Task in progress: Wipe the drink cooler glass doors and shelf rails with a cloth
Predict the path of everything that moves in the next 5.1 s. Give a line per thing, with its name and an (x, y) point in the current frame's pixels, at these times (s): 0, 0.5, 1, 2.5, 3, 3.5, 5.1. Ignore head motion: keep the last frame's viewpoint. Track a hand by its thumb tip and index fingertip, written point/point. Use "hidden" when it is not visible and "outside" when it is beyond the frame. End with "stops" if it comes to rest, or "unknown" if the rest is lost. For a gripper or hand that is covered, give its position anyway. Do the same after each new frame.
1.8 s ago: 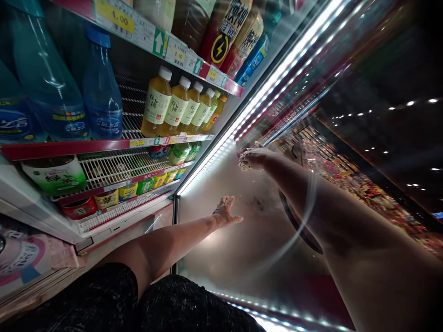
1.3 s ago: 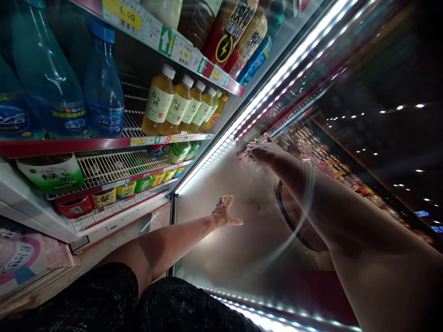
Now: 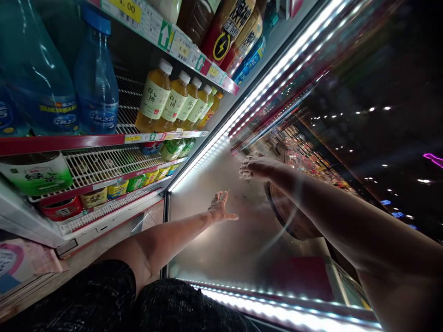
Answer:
crumpled beige-brown cloth: (245, 169) (249, 167) (248, 167) hidden (255, 188) (260, 196) hidden

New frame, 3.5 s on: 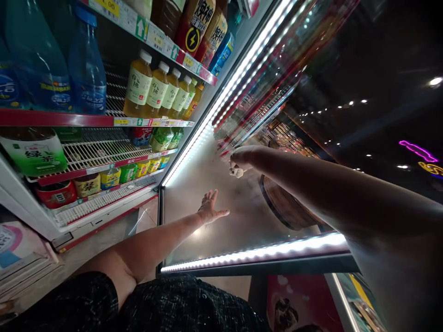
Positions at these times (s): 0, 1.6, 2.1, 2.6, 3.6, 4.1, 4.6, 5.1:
crumpled beige-brown cloth: (235, 166) hidden (248, 181) (251, 190) (267, 203) (264, 225) (258, 211) (250, 197)

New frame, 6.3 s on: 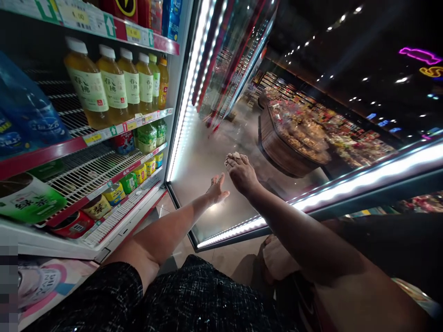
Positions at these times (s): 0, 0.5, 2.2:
crumpled beige-brown cloth: (232, 161) (227, 150) (211, 129)
right hand: (230, 167)/(226, 161) (224, 154)/(219, 149) (207, 134)/(204, 134)

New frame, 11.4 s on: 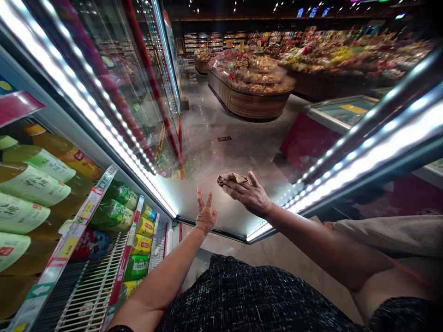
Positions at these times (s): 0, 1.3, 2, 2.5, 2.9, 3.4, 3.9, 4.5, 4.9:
crumpled beige-brown cloth: (230, 182) (282, 196) (284, 192) (264, 198) (270, 194) (270, 198) (254, 192) (238, 189) (225, 188)
left hand: (214, 210)/(212, 191) (229, 204)/(211, 190) (236, 202)/(213, 189) (233, 205)/(216, 188) (227, 206)/(216, 188) (222, 207)/(216, 188) (210, 202)/(207, 184) (201, 200)/(197, 182) (201, 201)/(197, 183)
right hand: (235, 192)/(221, 189) (280, 204)/(280, 191) (282, 204)/(283, 192) (269, 205)/(257, 194) (272, 200)/(263, 192) (270, 201)/(267, 197) (255, 195)/(250, 191) (241, 194)/(233, 189) (230, 192)/(223, 187)

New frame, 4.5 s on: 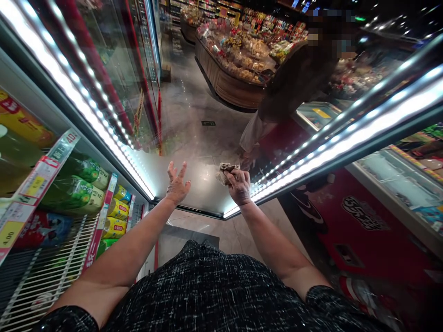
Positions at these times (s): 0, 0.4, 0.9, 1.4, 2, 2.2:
crumpled beige-brown cloth: (228, 172) (215, 171) (202, 170) (194, 162) (180, 165) (176, 161)
left hand: (188, 182)/(185, 163) (187, 183)/(185, 164) (186, 183)/(183, 164) (187, 184)/(180, 166) (182, 185)/(177, 168) (184, 188)/(177, 172)
right hand: (230, 177)/(224, 172) (220, 175)/(213, 169) (204, 176)/(198, 169) (197, 171)/(191, 163) (184, 172)/(178, 165) (180, 170)/(174, 164)

